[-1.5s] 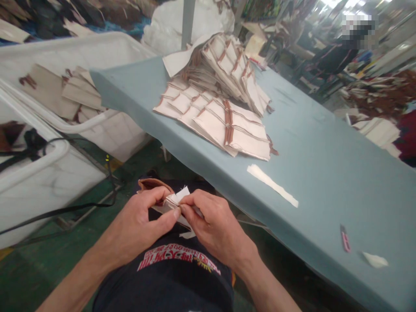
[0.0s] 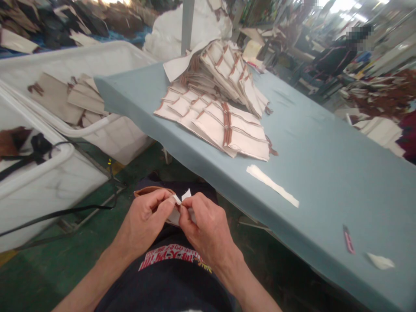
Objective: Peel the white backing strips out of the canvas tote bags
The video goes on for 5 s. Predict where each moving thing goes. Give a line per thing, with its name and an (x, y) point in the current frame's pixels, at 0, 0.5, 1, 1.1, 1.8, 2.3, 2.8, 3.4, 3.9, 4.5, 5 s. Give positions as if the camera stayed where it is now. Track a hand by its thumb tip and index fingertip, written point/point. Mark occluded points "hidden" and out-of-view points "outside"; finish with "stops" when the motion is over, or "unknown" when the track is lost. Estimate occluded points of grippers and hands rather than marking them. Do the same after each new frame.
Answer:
cream canvas bag with brown trim: (169, 212) (170, 210) (177, 222) (178, 224) (175, 219) (171, 225) (173, 223) (174, 216) stops
long white backing strip: (187, 198) (194, 207) (198, 206) (199, 207) (192, 213) (186, 204) (184, 209) (192, 219) (195, 210) (194, 204) (192, 204)
left hand: (174, 197)/(175, 212) (178, 200)/(180, 211) (177, 191)/(180, 204) (181, 192)/(182, 206) (180, 198)/(183, 215) (174, 203)/(182, 215) (175, 196)/(178, 217) (177, 196)/(180, 214) (180, 196)/(181, 215) (179, 193)/(181, 208) (177, 193)/(182, 206)
right hand: (187, 206)/(181, 213) (180, 202)/(188, 208) (193, 206)/(188, 197) (193, 208)/(189, 197) (192, 213)/(190, 191) (176, 209)/(176, 209) (189, 201)/(184, 206) (196, 213)/(192, 219) (198, 206)/(193, 212) (189, 206)/(195, 216) (186, 203)/(192, 214)

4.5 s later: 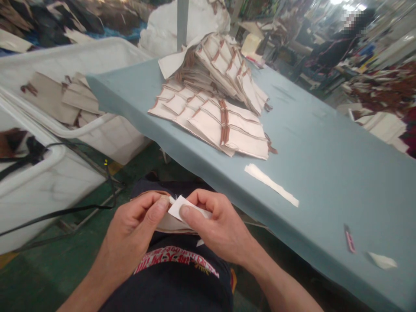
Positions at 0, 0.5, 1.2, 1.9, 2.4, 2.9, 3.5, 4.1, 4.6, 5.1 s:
cream canvas bag with brown trim: (167, 222) (165, 223) (166, 228) (190, 258) (195, 262) (183, 263) (155, 276) (161, 271) (154, 271) (155, 257)
long white backing strip: (185, 209) (184, 208) (215, 211) (220, 192) (219, 190) (212, 200) (213, 220) (183, 223) (186, 238) (218, 218)
left hand: (169, 198)/(173, 212) (167, 198)/(174, 210) (162, 193)/(163, 200) (215, 217)/(198, 230) (210, 223)/(198, 231) (193, 219)/(178, 232) (174, 230)/(152, 233) (183, 229)/(164, 235) (173, 242)/(161, 235) (176, 217)/(164, 227)
right hand: (180, 211)/(186, 222) (178, 207)/(184, 219) (203, 161)/(213, 181) (228, 118)/(229, 127) (226, 125)/(226, 133) (254, 119)/(247, 140) (289, 162)/(268, 183) (200, 201)/(186, 192) (180, 247)/(193, 234) (198, 200)/(205, 214)

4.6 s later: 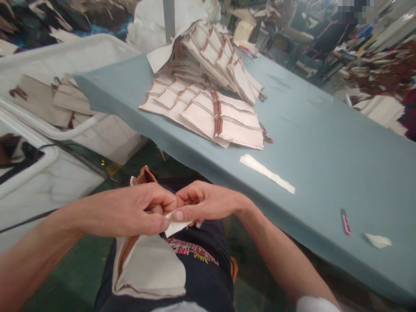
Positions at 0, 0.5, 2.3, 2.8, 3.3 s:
cream canvas bag with brown trim: (147, 258) (147, 246) (174, 246) hidden hidden
long white backing strip: (177, 226) (207, 205) (208, 188) (188, 193) (165, 199)
left hand: (166, 232)/(153, 225) (167, 207)/(156, 218) (203, 223)/(191, 230) unknown
right hand: (166, 232)/(185, 223) (184, 187)/(195, 203) (216, 137)/(208, 146) (197, 173)/(201, 188) (159, 203)/(164, 212)

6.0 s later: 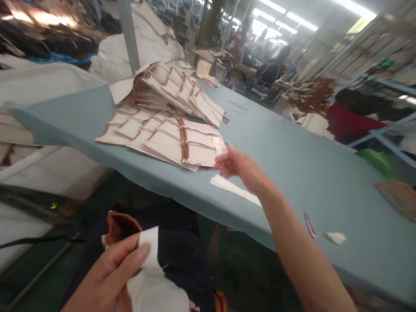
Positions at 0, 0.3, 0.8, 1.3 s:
cream canvas bag with brown trim: (146, 282) (137, 300) (119, 302) (115, 305)
long white backing strip: (150, 249) (145, 240) (128, 240) (102, 247)
short white strip piece: (219, 147) (213, 154) stops
left hand: (148, 250)/(158, 247) (156, 258)/(155, 265) (149, 282)/(138, 311) (142, 279)/(137, 293)
right hand: (222, 142)/(211, 164) (142, 242)/(140, 268) (100, 237)/(97, 253) (83, 244)/(101, 265)

